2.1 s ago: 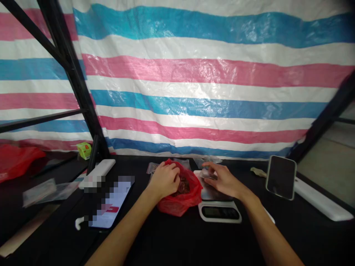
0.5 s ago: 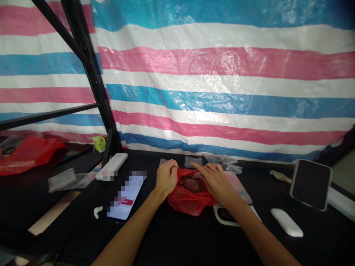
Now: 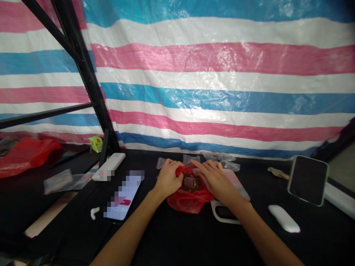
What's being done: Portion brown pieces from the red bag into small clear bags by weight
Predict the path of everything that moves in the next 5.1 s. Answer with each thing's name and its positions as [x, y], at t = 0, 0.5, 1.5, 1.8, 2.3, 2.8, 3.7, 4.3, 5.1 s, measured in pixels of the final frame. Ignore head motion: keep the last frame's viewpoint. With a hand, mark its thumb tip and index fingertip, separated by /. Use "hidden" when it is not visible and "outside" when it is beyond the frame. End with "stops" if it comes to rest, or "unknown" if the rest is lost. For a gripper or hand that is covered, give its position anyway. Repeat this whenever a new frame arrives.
red plastic bag of brown pieces: [189, 190] [191, 186] [193, 184] [191, 186] [190, 187] stops
small clear zip bag: [197, 173] [200, 172] [223, 175] [224, 176] [222, 175] [223, 177] [195, 170] [194, 173] [195, 174]
left hand: [180, 172]/[185, 171] [180, 166]/[185, 166] [183, 171]/[185, 161] [176, 180]/[189, 176] [176, 177]/[185, 171] [187, 177]/[190, 177] [195, 174]/[199, 173] [192, 167]/[196, 164] [192, 166]/[194, 167]
right hand: [203, 173]/[191, 161] [202, 173]/[192, 161] [223, 174]/[212, 166] [228, 176]/[216, 164] [218, 174]/[209, 164] [218, 183]/[213, 164] [202, 174]/[202, 155] [200, 168]/[201, 169] [202, 167]/[200, 170]

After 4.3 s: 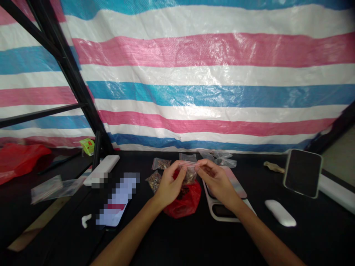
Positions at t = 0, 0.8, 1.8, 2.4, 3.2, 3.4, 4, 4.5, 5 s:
small clear zip bag: [189, 172] [190, 173] [190, 177] [190, 177] [161, 159] stops
small clear zip bag: [187, 157] [187, 157] [187, 157] [187, 157] [187, 157] [187, 157] [187, 157] [175, 164] [161, 158]
small clear scoop cup: [185, 181] [185, 181] [185, 181] [185, 181] [185, 181] [185, 181] [185, 181] [185, 181] [192, 179]
left hand: [187, 166]/[191, 163] [187, 166]/[189, 166] [192, 171]/[193, 172] [188, 169]/[191, 169] [156, 158]/[156, 154] [152, 163]/[152, 152] [160, 158]/[166, 160] [173, 156]/[176, 154] [167, 156]/[167, 160]
right hand: [195, 167]/[196, 168] [197, 166]/[195, 169] [194, 171]/[194, 174] [197, 171]/[196, 175] [195, 170]/[194, 175] [201, 165]/[199, 170] [192, 157]/[188, 154] [182, 167]/[178, 163] [195, 182]/[187, 177]

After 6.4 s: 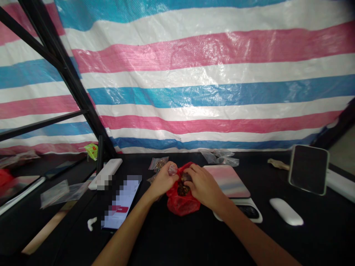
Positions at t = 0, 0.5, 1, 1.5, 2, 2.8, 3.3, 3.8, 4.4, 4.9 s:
red plastic bag of brown pieces: [184, 190] [185, 192] [185, 192] [185, 192] [185, 192] [185, 192] [191, 185] [191, 186] [190, 185] [189, 181]
small clear zip bag: [172, 170] [170, 166] [176, 167] [177, 171] [179, 174] [175, 188] [176, 180] [174, 177] [173, 172] [171, 169]
small clear scoop cup: [186, 178] [189, 175] [184, 164] [183, 168] [186, 171] [191, 180] [192, 182] [191, 182] [189, 179] [191, 170]
left hand: [177, 177]/[178, 170] [178, 165]/[175, 161] [181, 170]/[181, 161] [183, 174]/[183, 166] [185, 177]/[184, 168] [183, 199]/[181, 189] [176, 187]/[179, 182] [178, 185]/[177, 178] [181, 180]/[177, 172] [176, 167]/[175, 166]
right hand: [187, 181]/[184, 177] [188, 177]/[185, 174] [187, 169]/[185, 162] [187, 176]/[175, 165] [184, 174]/[180, 165] [201, 186]/[184, 178] [200, 189]/[182, 178] [197, 188]/[181, 170] [192, 186]/[180, 168] [193, 176]/[184, 159]

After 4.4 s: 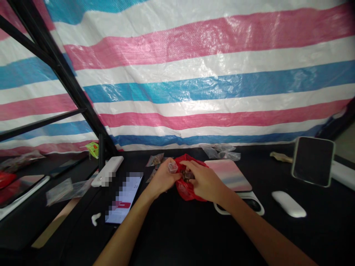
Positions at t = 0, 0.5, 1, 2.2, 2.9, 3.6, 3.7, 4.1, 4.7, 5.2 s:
small clear scoop cup: [189, 174] [191, 165] [185, 167] [190, 163] [189, 173] [190, 170] [190, 170] [186, 160] [188, 156] [189, 175]
left hand: [181, 175]/[177, 168] [176, 163]/[175, 162] [187, 169]/[184, 164] [175, 162]/[170, 163] [177, 169]/[174, 164] [177, 170]/[175, 166] [177, 168]/[175, 165] [179, 165]/[178, 163] [183, 163]/[180, 162] [179, 179]/[176, 171]
right hand: [193, 180]/[180, 164] [194, 171]/[184, 155] [190, 169]/[175, 161] [197, 167]/[186, 161] [195, 178]/[185, 174] [195, 175]/[187, 168] [196, 174]/[188, 168] [192, 165]/[189, 159] [193, 162]/[185, 156] [195, 176]/[184, 177]

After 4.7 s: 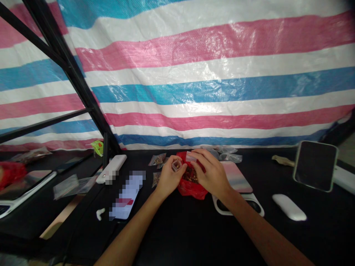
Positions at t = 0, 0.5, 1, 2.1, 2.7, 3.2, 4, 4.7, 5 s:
small clear zip bag: [176, 166] [176, 172] [173, 170] [178, 168] [179, 168] [178, 168] [180, 168] [229, 181] [229, 181]
small clear scoop cup: [191, 157] [191, 176] [190, 173] [186, 164] [186, 163] [188, 160] [187, 170] [186, 177] [190, 177]
left hand: [186, 164]/[182, 163] [181, 179]/[178, 171] [180, 175]/[177, 167] [186, 168]/[183, 163] [187, 168]/[185, 163] [187, 165]/[182, 163] [190, 173]/[180, 154] [195, 176]/[198, 180] [196, 173]/[194, 175]
right hand: [196, 163]/[187, 156] [197, 177]/[186, 177] [193, 178]/[187, 175] [190, 167]/[182, 161] [192, 167]/[182, 161] [193, 164]/[186, 155] [186, 171]/[185, 172] [213, 161]/[213, 166] [224, 154]/[229, 162]

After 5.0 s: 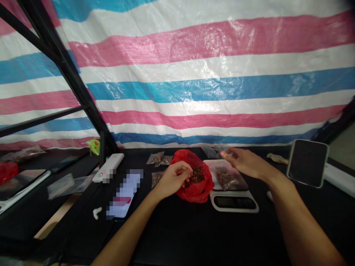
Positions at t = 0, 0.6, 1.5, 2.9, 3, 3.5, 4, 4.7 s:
small clear zip bag: [226, 178] [220, 173] [203, 165] [222, 167] [222, 167] [222, 167] [223, 167] [191, 158]
left hand: [194, 171]/[192, 173] [183, 166]/[187, 166] [181, 166]/[185, 165] [209, 205]/[211, 181] [206, 198]/[214, 183] [198, 180]/[200, 169] [171, 159]/[178, 160] [190, 169]/[185, 153]
right hand: [221, 152]/[226, 159] [214, 170]/[220, 161] [202, 168]/[192, 153] [225, 155]/[213, 149] [226, 155]/[214, 151] [225, 163]/[211, 154] [226, 178]/[213, 159] [192, 163]/[194, 155]

